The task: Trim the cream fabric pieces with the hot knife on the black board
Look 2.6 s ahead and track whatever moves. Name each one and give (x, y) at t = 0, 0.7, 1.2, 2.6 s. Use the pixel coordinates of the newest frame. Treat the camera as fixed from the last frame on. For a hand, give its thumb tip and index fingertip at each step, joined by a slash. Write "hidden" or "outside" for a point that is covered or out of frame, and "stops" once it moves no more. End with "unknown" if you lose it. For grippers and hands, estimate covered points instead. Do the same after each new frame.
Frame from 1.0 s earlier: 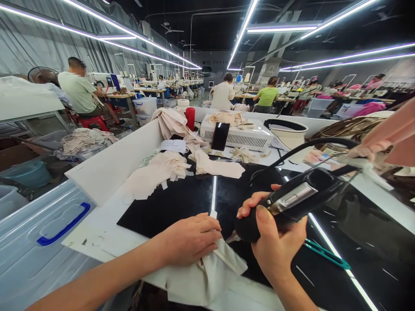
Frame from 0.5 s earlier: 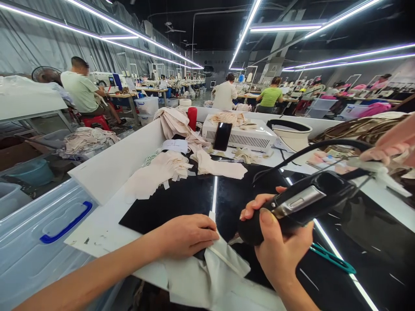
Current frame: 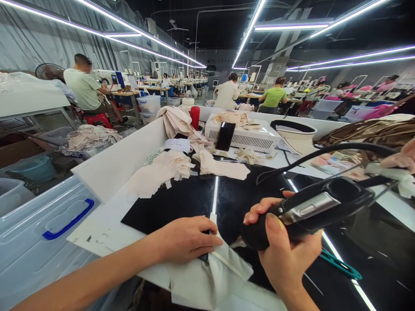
black hot knife: (306, 212) (293, 201) (274, 197) (335, 189)
cream fabric piece: (209, 275) (211, 273) (213, 267) (221, 256)
left hand: (215, 249)/(223, 247) (213, 252)/(222, 248) (211, 251)/(220, 246) (217, 233)/(217, 239)
right hand: (264, 210)/(286, 196) (255, 201)/(273, 190) (248, 194)/(264, 183) (322, 251)/(315, 230)

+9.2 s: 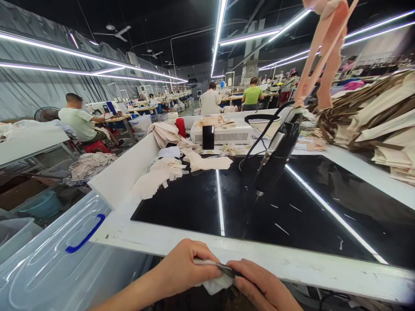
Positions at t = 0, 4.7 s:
cream fabric piece: (215, 276) (206, 184)
left hand: (222, 276)/(224, 277) (194, 173)/(193, 174)

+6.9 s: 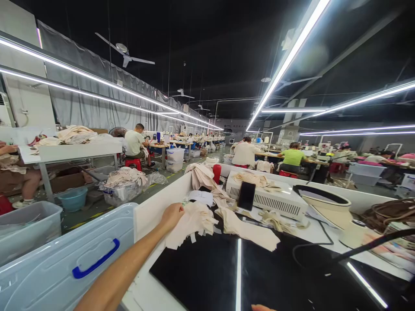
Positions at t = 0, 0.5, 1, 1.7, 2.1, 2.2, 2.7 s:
cream fabric piece: (187, 223) (187, 222) (212, 277) outside outside outside outside
left hand: (186, 212)/(183, 207) (188, 206)/(185, 202) (223, 254)/(222, 258) outside outside outside outside

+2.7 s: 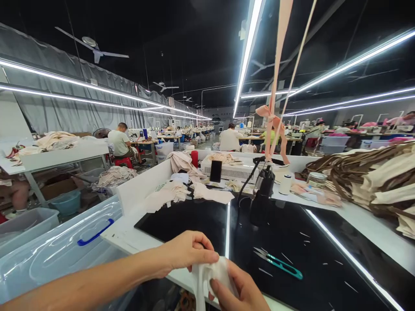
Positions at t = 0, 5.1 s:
cream fabric piece: (213, 276) (199, 256)
left hand: (226, 261)/(211, 259) (219, 254)/(217, 259)
right hand: (205, 278)/(203, 276) (243, 198)/(252, 191)

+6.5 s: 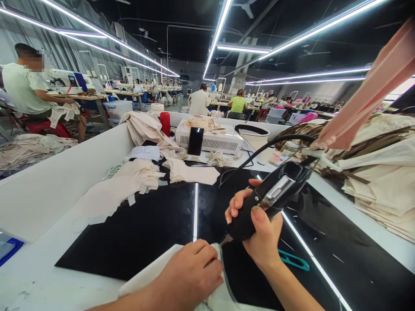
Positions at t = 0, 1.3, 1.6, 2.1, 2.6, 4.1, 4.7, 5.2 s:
black hot knife: (269, 199) (269, 196) (270, 197) (269, 197) (269, 196) (261, 199) (299, 206) (315, 225)
cream fabric piece: (178, 278) (174, 279) (174, 280) (172, 279) (171, 280) (170, 281) (197, 256) (174, 252)
left hand: (221, 269)/(213, 277) (217, 268)/(216, 268) (216, 268)/(215, 269) (223, 269)/(218, 263) (219, 269)/(217, 263) (218, 266)/(216, 265) (199, 237)/(204, 233) (225, 271)/(228, 273)
right hand: (252, 205)/(252, 184) (247, 206)/(248, 186) (249, 207)/(249, 187) (248, 205)/(248, 186) (249, 204)/(249, 187) (238, 204)/(242, 188) (268, 208)/(271, 192) (286, 237)/(280, 209)

